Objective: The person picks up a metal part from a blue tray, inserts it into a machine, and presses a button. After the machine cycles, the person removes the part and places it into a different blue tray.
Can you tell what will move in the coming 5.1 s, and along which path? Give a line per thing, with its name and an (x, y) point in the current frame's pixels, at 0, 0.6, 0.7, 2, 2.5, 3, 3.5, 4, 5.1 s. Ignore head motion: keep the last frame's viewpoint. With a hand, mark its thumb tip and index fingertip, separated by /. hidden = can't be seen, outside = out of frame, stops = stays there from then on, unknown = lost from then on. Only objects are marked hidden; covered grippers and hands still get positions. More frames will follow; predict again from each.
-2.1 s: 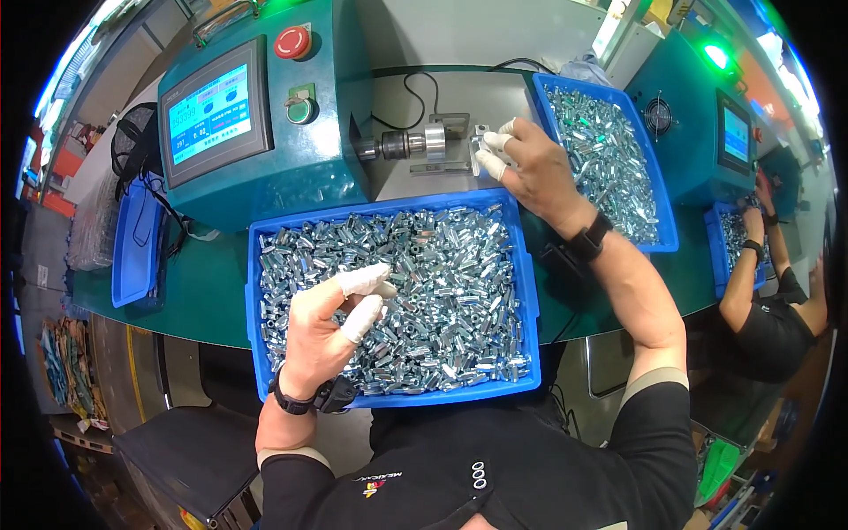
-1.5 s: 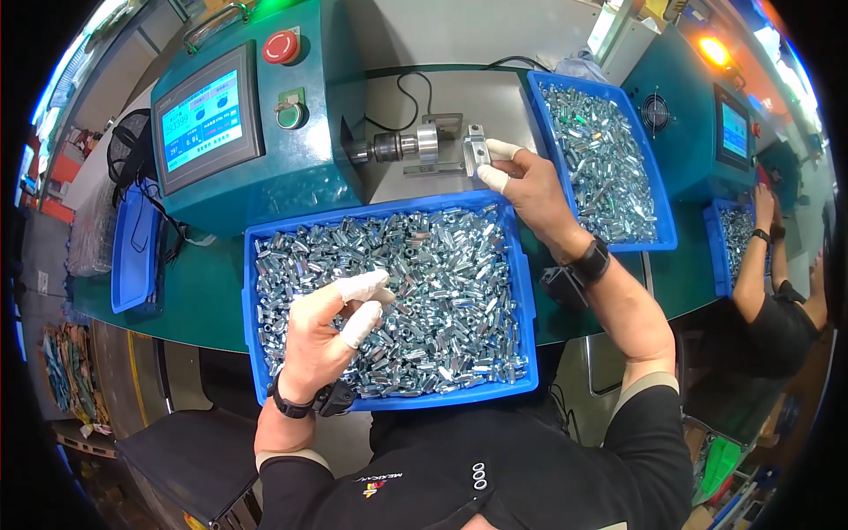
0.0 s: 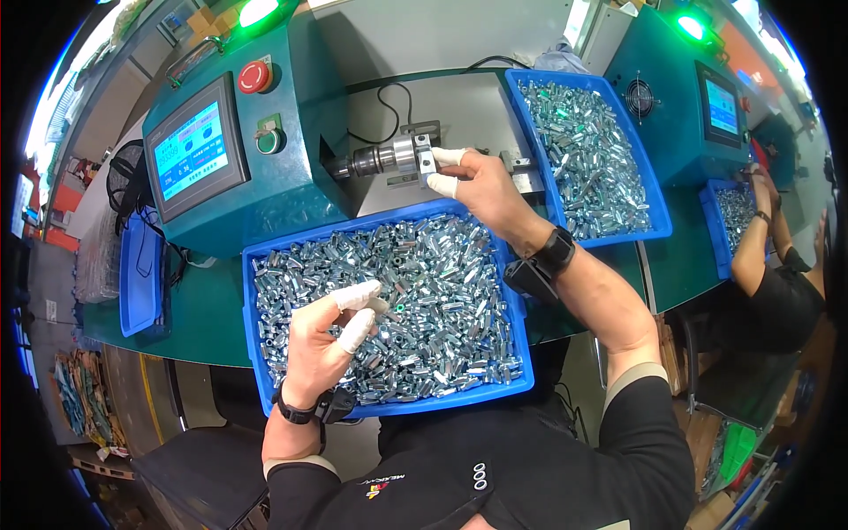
sliding metal fixture block: (424, 158) (456, 158) stops
small silver metal part: hidden hidden hidden hidden (461, 166) (452, 141) (451, 141) (451, 141) hidden
right hand: (431, 183)/(426, 156) (459, 148)/(454, 140) (462, 141)/(459, 136) (450, 244)/(441, 237) (469, 181)/(465, 171) (463, 143)/(461, 134) (467, 143)/(458, 135) (476, 151)/(459, 138) (463, 175)/(461, 152)

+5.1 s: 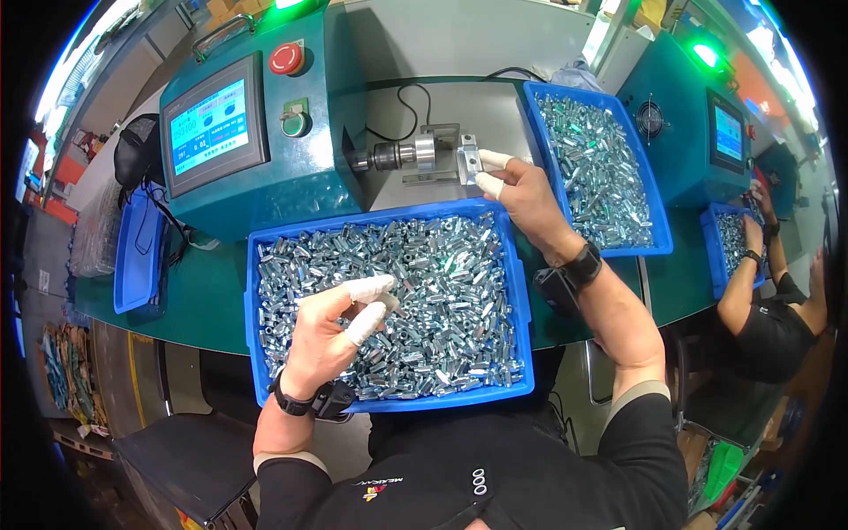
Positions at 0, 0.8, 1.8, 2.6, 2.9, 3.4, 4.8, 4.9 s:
sliding metal fixture block: (469, 160) (457, 161) (446, 160) (475, 162) (469, 161) stops
small silver metal part: hidden hidden hidden hidden hidden hidden (460, 195) (481, 150)
right hand: (479, 179)/(477, 157) (461, 187)/(460, 153) (453, 188)/(449, 157) (481, 159)/(480, 144) (453, 148)/(472, 121) (461, 142)/(480, 130) (470, 203)/(467, 190) (486, 167)/(485, 155)

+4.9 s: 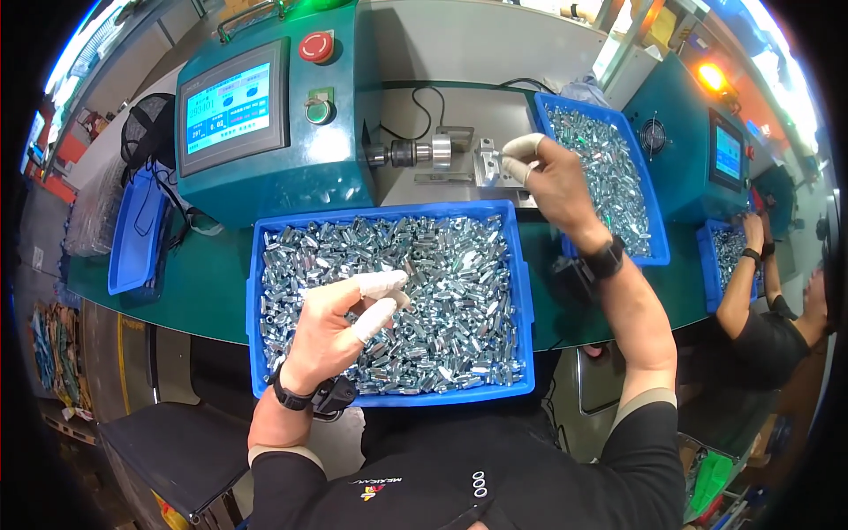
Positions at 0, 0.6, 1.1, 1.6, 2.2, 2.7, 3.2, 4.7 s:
sliding metal fixture block: (486, 163) (486, 163) (486, 163) (486, 163) (489, 163) (467, 162) (463, 161) (485, 169)
right hand: (500, 171)/(499, 159) (496, 155)/(495, 149) (494, 151)/(493, 150) (495, 163)/(497, 153) (493, 179)/(497, 155) (468, 186)/(469, 158) (465, 187)/(463, 158) (477, 149)/(496, 124)

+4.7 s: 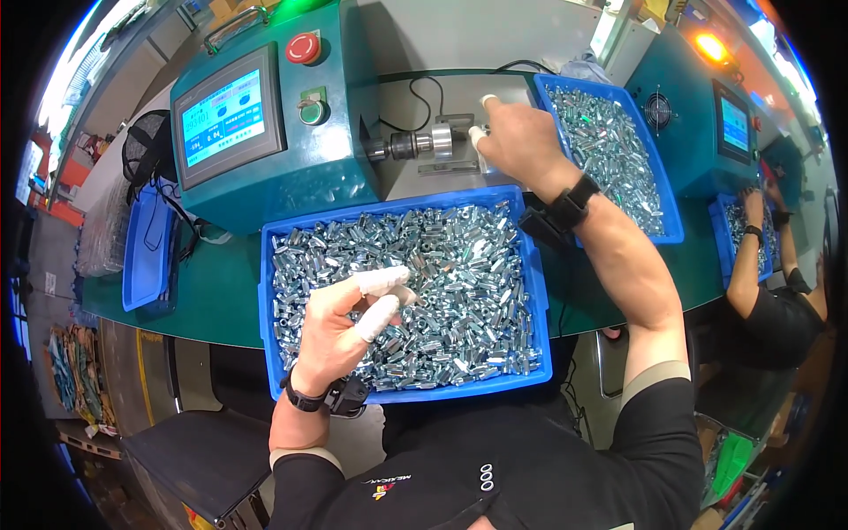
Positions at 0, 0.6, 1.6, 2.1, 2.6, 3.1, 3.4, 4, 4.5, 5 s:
sliding metal fixture block: (484, 160) (484, 160) (484, 160) (484, 160) (484, 160) (487, 151) (483, 149) (460, 149) stops
small silver metal part: hidden hidden (492, 173) (480, 138) (479, 139) hidden hidden hidden hidden hidden
right hand: (476, 135)/(493, 108) (501, 234)/(496, 218) (501, 190)/(499, 183) (492, 136)/(492, 131) (492, 145)/(490, 131) (492, 159)/(497, 132) (485, 164)/(490, 139) (464, 170)/(459, 151) stops

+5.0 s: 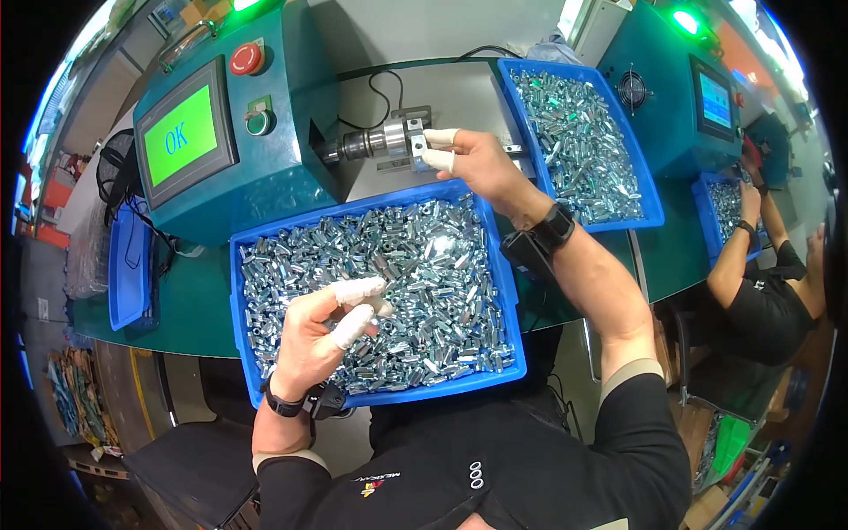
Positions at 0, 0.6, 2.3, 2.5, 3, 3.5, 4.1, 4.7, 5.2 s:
sliding metal fixture block: (417, 144) (444, 139) (444, 139) (444, 139) (444, 139) (444, 139) (441, 143) (441, 140) (427, 143)
right hand: (426, 157)/(418, 144) (428, 127)/(447, 101) (458, 126)/(458, 120) (450, 120)/(452, 115) (450, 128)/(452, 119) (453, 127)/(454, 122) (452, 152)/(450, 125) (449, 162)/(449, 133) (431, 170)/(428, 140)

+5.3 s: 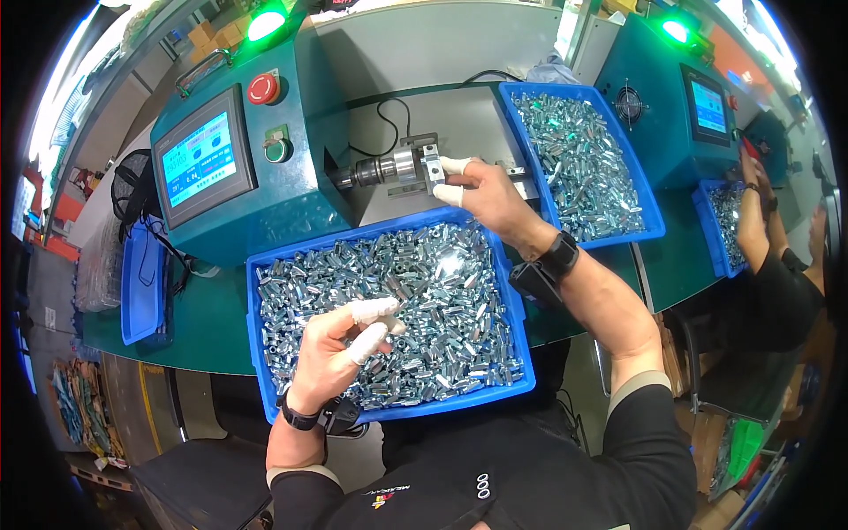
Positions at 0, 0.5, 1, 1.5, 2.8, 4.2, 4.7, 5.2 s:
sliding metal fixture block: (432, 168) (425, 169) (424, 169) (433, 169) (454, 165) stops
right hand: (437, 194)/(432, 166) (429, 196)/(424, 171) (434, 190)/(424, 175) (444, 177)/(436, 166) (572, 144)/(585, 121) (479, 160)/(476, 150) (463, 152)/(462, 147) (463, 153)/(460, 146)

